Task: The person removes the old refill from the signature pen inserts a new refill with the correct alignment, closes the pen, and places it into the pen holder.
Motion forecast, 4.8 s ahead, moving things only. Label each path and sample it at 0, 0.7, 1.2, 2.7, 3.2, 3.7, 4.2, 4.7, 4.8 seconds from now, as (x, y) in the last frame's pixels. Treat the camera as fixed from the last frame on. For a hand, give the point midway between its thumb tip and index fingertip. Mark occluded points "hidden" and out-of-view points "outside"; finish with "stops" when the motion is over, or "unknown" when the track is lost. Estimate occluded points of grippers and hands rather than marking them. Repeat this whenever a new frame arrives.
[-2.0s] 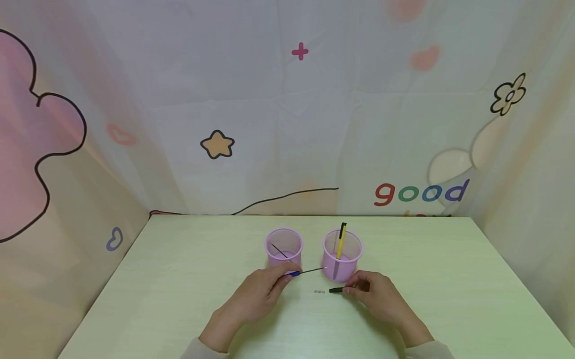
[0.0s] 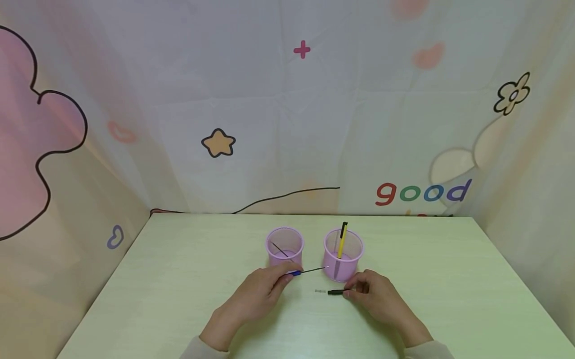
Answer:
blue pen barrel: (293, 273) (293, 273) (293, 273) (294, 279) (294, 282) (294, 284) (296, 285) (298, 289) (298, 290)
thin pen refill: (314, 269) (314, 269) (314, 269) (315, 277) (315, 280) (316, 282) (317, 284) (318, 291) (318, 291)
left hand: (299, 269) (299, 268) (299, 268) (301, 273) (301, 277) (301, 278) (303, 279) (305, 284) (305, 284)
right hand: (344, 285) (344, 284) (344, 283) (343, 279) (341, 280) (337, 282) (333, 283) stops

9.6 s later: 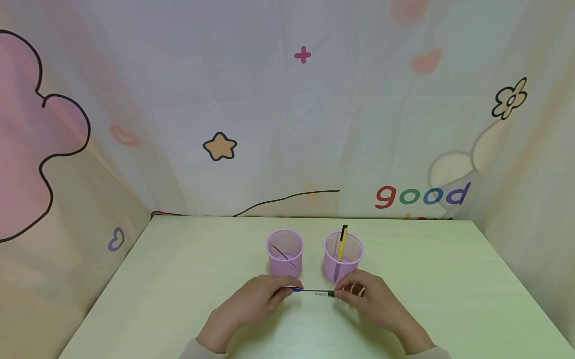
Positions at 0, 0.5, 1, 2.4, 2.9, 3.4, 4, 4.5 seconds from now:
thin pen refill: (320, 290) (320, 290) (320, 290) (322, 291) (322, 295) (322, 299) (322, 302) (322, 305)

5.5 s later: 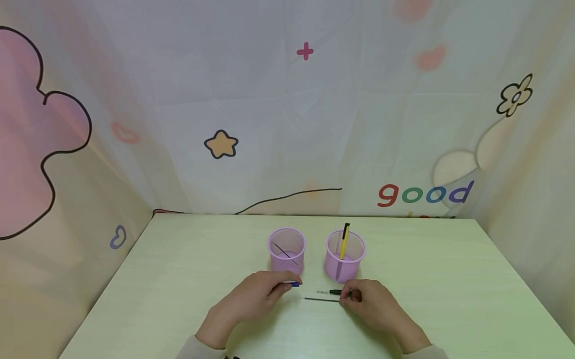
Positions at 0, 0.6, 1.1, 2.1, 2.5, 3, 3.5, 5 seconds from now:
right hand: (341, 293) (341, 292) (340, 291) (330, 276) (319, 268) (307, 255) (294, 245) (280, 242)

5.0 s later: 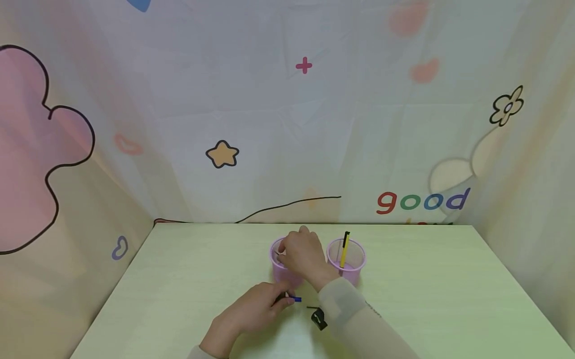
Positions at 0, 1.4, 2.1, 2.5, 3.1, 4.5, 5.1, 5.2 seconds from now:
thin pen refill: hidden hidden hidden hidden (286, 256) (313, 247) (327, 258) (329, 261)
right hand: (281, 249) (285, 249) (286, 247) (287, 246) (288, 239) (319, 238) (331, 250) (333, 253)

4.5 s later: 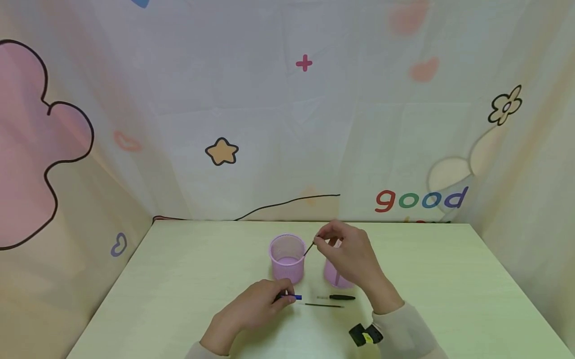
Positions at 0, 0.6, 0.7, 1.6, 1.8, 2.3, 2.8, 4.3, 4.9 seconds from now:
thin pen refill: (313, 244) (326, 256) (328, 259) (336, 273) (335, 275) (332, 280) (329, 281) (322, 295) (319, 295)
right hand: (318, 236) (330, 248) (332, 251) (343, 267) (343, 268) (343, 272) (343, 273) (333, 290) (329, 291)

